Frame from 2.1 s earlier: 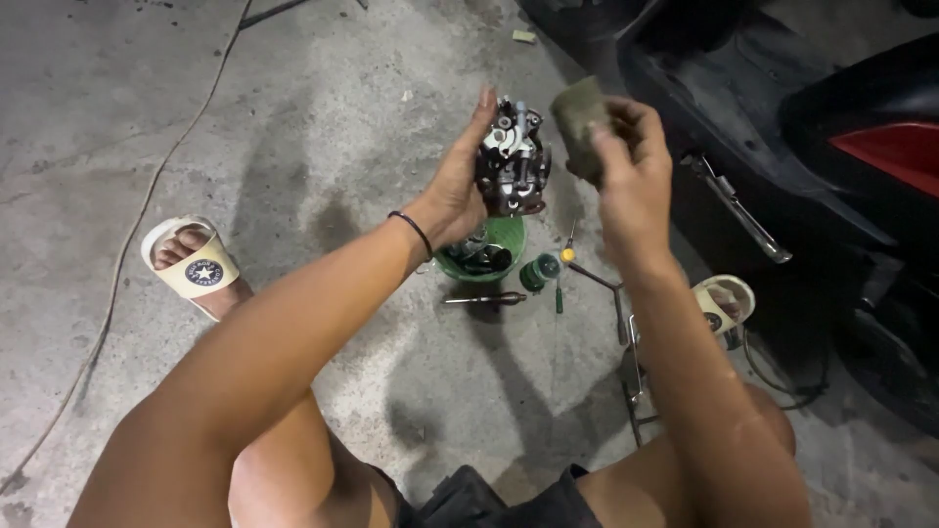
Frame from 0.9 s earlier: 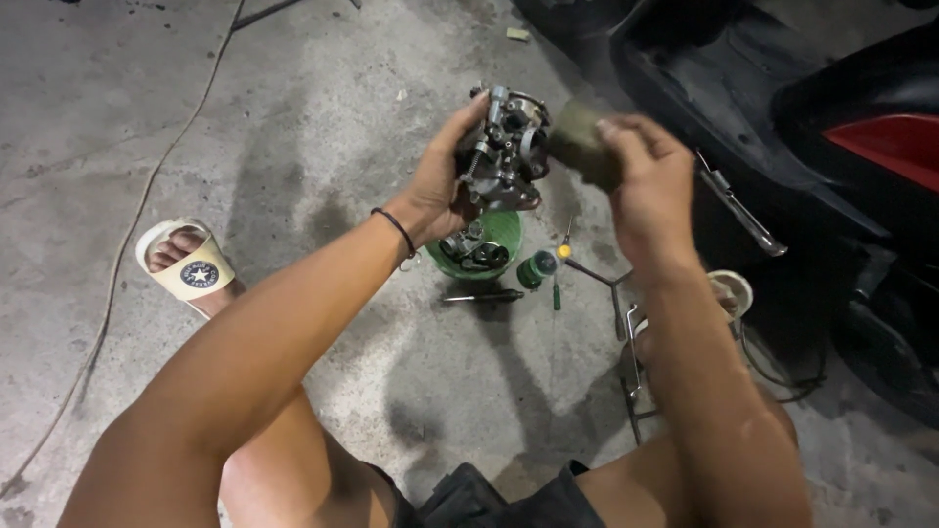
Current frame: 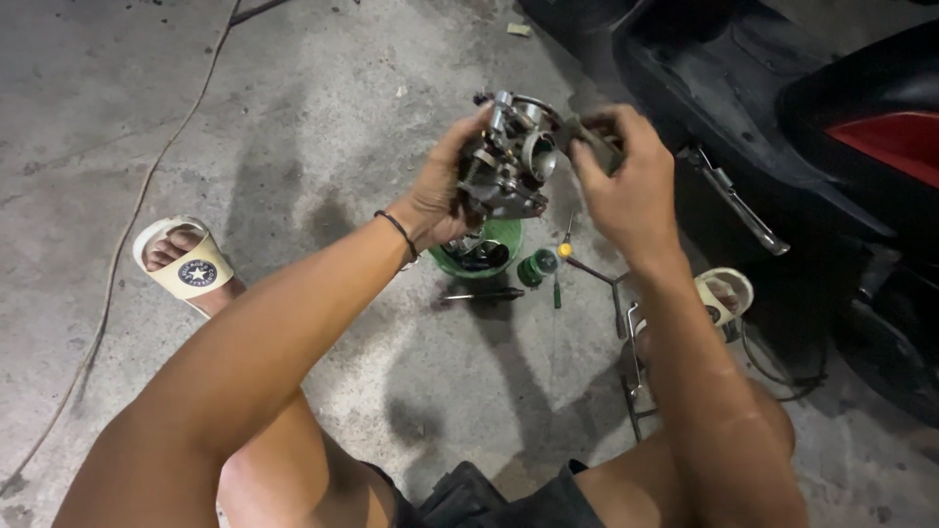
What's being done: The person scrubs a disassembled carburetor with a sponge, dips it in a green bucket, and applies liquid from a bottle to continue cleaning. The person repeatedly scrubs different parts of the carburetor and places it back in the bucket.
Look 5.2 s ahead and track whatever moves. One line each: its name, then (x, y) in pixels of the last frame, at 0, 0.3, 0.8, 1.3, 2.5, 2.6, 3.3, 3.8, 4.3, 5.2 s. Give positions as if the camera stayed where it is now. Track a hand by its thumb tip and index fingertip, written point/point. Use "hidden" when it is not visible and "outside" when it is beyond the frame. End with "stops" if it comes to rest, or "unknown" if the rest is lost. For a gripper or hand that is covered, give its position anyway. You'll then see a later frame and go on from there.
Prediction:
metal carburetor: (512, 155) (502, 149) (492, 139) (475, 131) (486, 128) (486, 127) (488, 133) (480, 135) (490, 142) (492, 142)
olive green sponge: (591, 139) (562, 166) (574, 145) (554, 149) (525, 165) (506, 179) (549, 162) (546, 153) (540, 149) (548, 166)
left hand: (490, 113)/(535, 130) (477, 103)/(515, 113) (470, 94)/(494, 102) (447, 87)/(484, 93) (467, 93)/(506, 105) (464, 93)/(482, 87) (463, 94)/(492, 98) (459, 91)/(492, 98) (487, 109)/(495, 102) (493, 106)/(495, 118)
right hand: (575, 148)/(580, 125) (567, 147)/(553, 144) (566, 150)/(579, 128) (539, 165)/(562, 122) (514, 180)/(520, 152) (495, 196)/(494, 183) (534, 162)/(539, 143) (542, 157)/(544, 136) (535, 146)/(541, 125) (532, 163)/(539, 145)

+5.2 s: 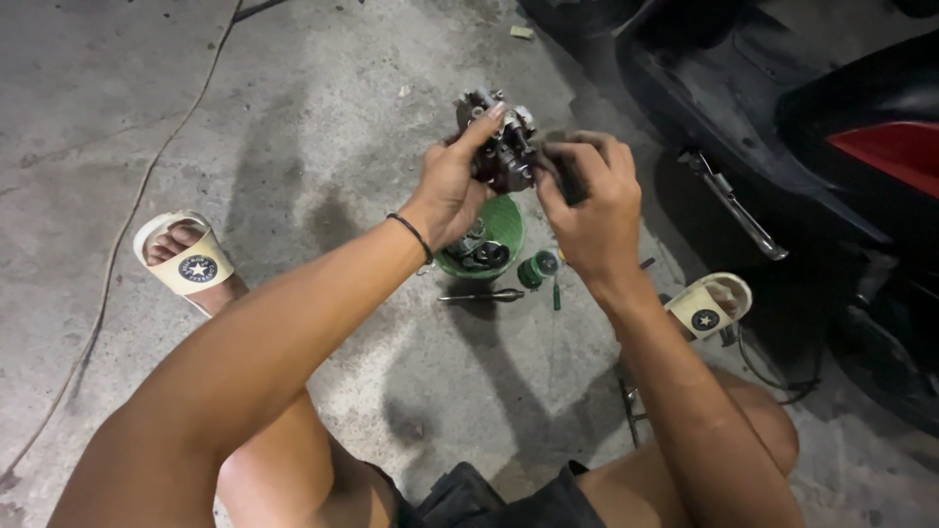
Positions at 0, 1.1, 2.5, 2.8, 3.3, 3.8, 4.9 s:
olive green sponge: (558, 167) (512, 189) (580, 165) (576, 172) (566, 168) (555, 164) (584, 152)
left hand: (503, 106)/(503, 119) (508, 113)/(497, 122) (524, 124)/(500, 122) (527, 126)/(503, 130) (532, 130)/(495, 126) (542, 122)/(489, 134) (513, 112)/(500, 135)
right hand: (541, 164)/(549, 146) (506, 200)/(501, 196) (551, 171)/(563, 150) (537, 173)/(556, 154) (546, 161)/(559, 147) (539, 177)/(557, 158) (564, 147)/(570, 134)

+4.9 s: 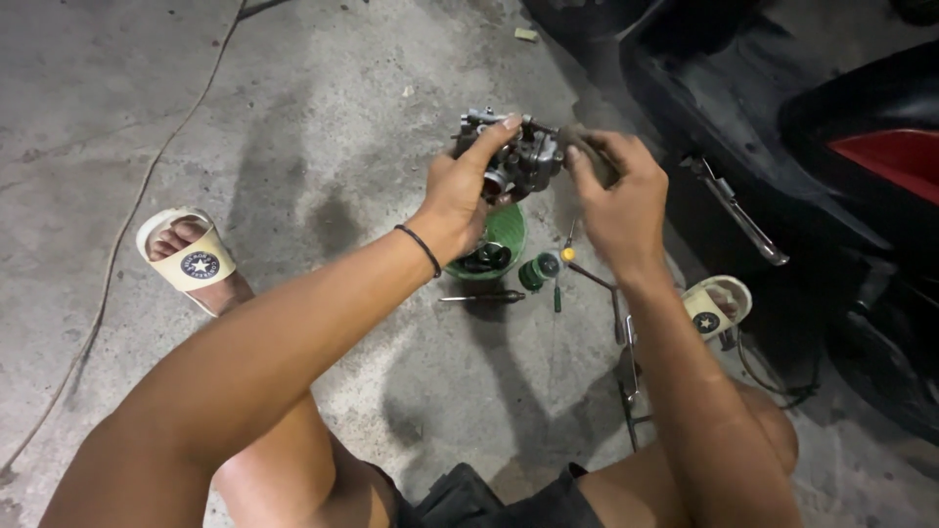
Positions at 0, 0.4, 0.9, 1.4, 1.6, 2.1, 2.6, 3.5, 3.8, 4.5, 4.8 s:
metal carburetor: (512, 157) (501, 157) (504, 161) (504, 164) (498, 162) (491, 153) (483, 148) (508, 149) (517, 143) (513, 145) (503, 153)
olive green sponge: (590, 155) (575, 167) (582, 160) (583, 149) (558, 161) (547, 165) (533, 189) (564, 187) (582, 177) (573, 171) (561, 175)
left hand: (520, 115)/(506, 138) (505, 100)/(502, 116) (500, 112)/(502, 128) (478, 106)/(493, 132) (480, 110)/(490, 136) (473, 105)/(475, 128) (457, 101)/(471, 125) (492, 98)/(502, 102) (497, 105)/(506, 101) (470, 118)/(480, 123) (492, 123)/(478, 127)
right hand: (570, 150)/(577, 137) (559, 157)/(564, 144) (565, 149)/(575, 133) (579, 160)/(581, 130) (549, 169)/(539, 152) (529, 171)/(535, 161) (519, 193)/(522, 176) (568, 166)/(562, 155) (586, 157)/(592, 154) (578, 159)/(593, 148) (570, 164)/(582, 153)

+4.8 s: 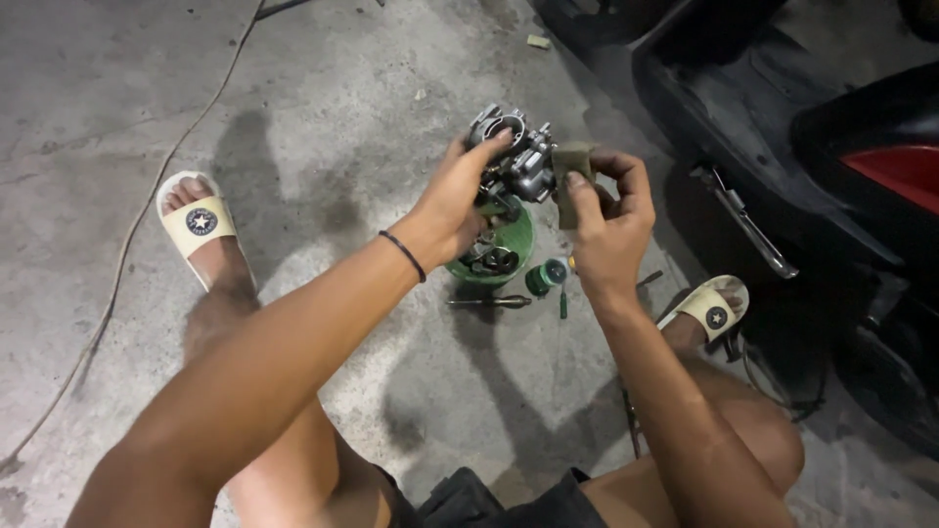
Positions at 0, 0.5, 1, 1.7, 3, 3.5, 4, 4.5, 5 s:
metal carburetor: (515, 158) (506, 168) (519, 165) (528, 156) (537, 170) (535, 167) (531, 171) (527, 176) (538, 192)
olive green sponge: (574, 182) (568, 190) (580, 179) (584, 180) (624, 170) (625, 174) (596, 182) (582, 186) (612, 191)
left hand: (505, 128)/(491, 131) (505, 130)/(478, 141) (531, 126)/(497, 142) (565, 196)/(509, 146) (561, 200)/(510, 156) (554, 196)/(507, 159) (539, 163)/(512, 162) (530, 165)/(505, 167) (530, 156)/(511, 173)
right hand: (583, 171)/(594, 161) (570, 177)/(584, 162) (581, 178)/(599, 156) (571, 193)/(585, 167) (614, 169)/(629, 147) (611, 176)/(626, 155) (587, 188)/(593, 168) (575, 193)/(576, 182) (596, 174)/(600, 161)

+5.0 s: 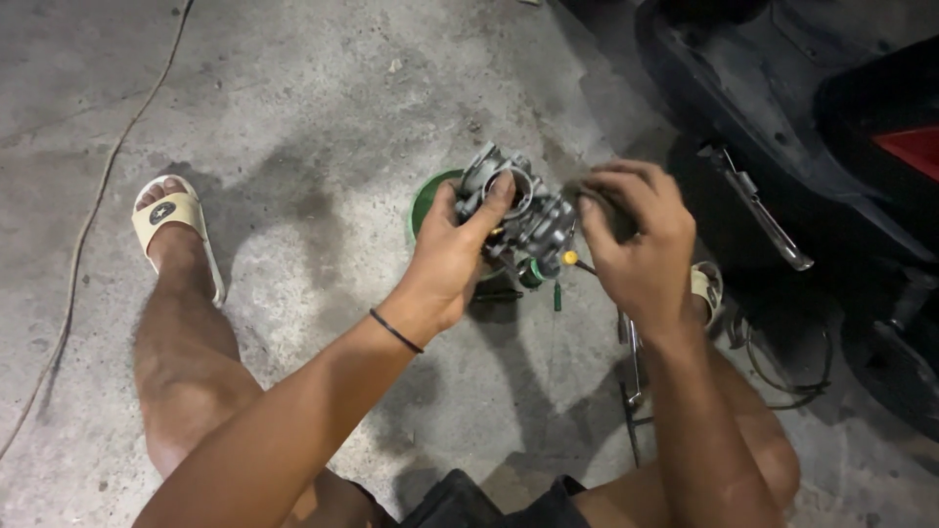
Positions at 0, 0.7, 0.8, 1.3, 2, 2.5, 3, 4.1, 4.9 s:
metal carburetor: (516, 210) (504, 201) (503, 195) (498, 195) (493, 199) (494, 199) (508, 172) (518, 204) (532, 235)
olive green sponge: (605, 210) (606, 205) (610, 211) (606, 204) (575, 201) (588, 193) (585, 225) (636, 180) (595, 234)
left hand: (505, 171)/(485, 184) (500, 164)/(480, 170) (485, 168)/(464, 174) (473, 163)/(473, 176) (452, 151)/(496, 170) (447, 138)/(497, 179) (522, 193)/(485, 141) (531, 247)/(502, 168) (543, 271)/(528, 211)
right hand: (586, 189)/(591, 174) (596, 196)/(600, 179) (610, 188)/(620, 172) (606, 188)/(617, 168) (579, 188)/(583, 181) (620, 188)/(621, 161) (598, 189)/(586, 184) (644, 192)/(658, 153) (621, 235)/(599, 224)

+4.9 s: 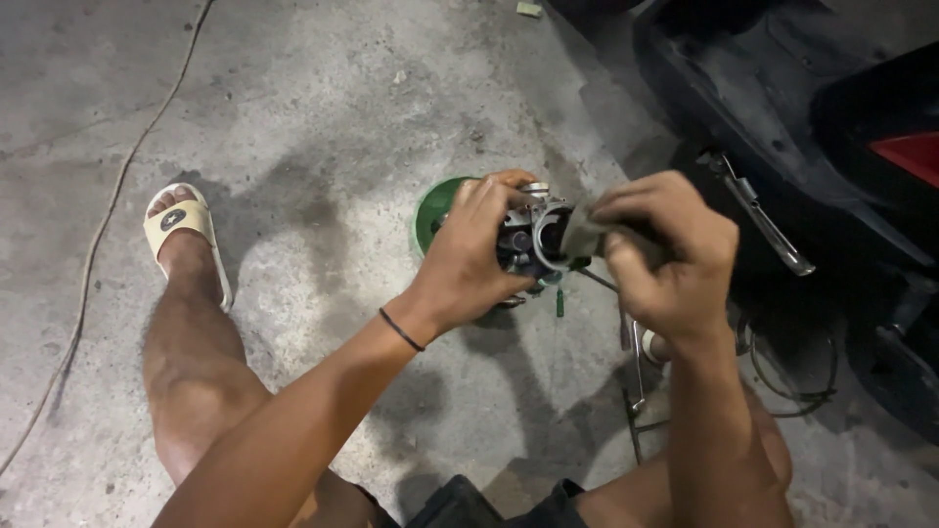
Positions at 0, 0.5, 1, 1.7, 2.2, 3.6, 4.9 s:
metal carburetor: (534, 238) (525, 226) (520, 223) (529, 229) (521, 216) (490, 207) (485, 210)
olive green sponge: (594, 235) (578, 231) (582, 216) (594, 209) (574, 192) (552, 202) (551, 178)
left hand: (545, 273)/(530, 214) (538, 257)/(524, 192) (533, 253)/(524, 190) (531, 257)/(538, 192) (513, 249)/(521, 182) (533, 245)/(493, 200) (534, 205)/(486, 188)
right hand: (619, 236)/(597, 225) (561, 222)/(559, 210) (567, 214)/(566, 191) (582, 200)/(581, 182) (566, 199)/(576, 172) (536, 210)/(526, 185) (539, 195)/(524, 175)

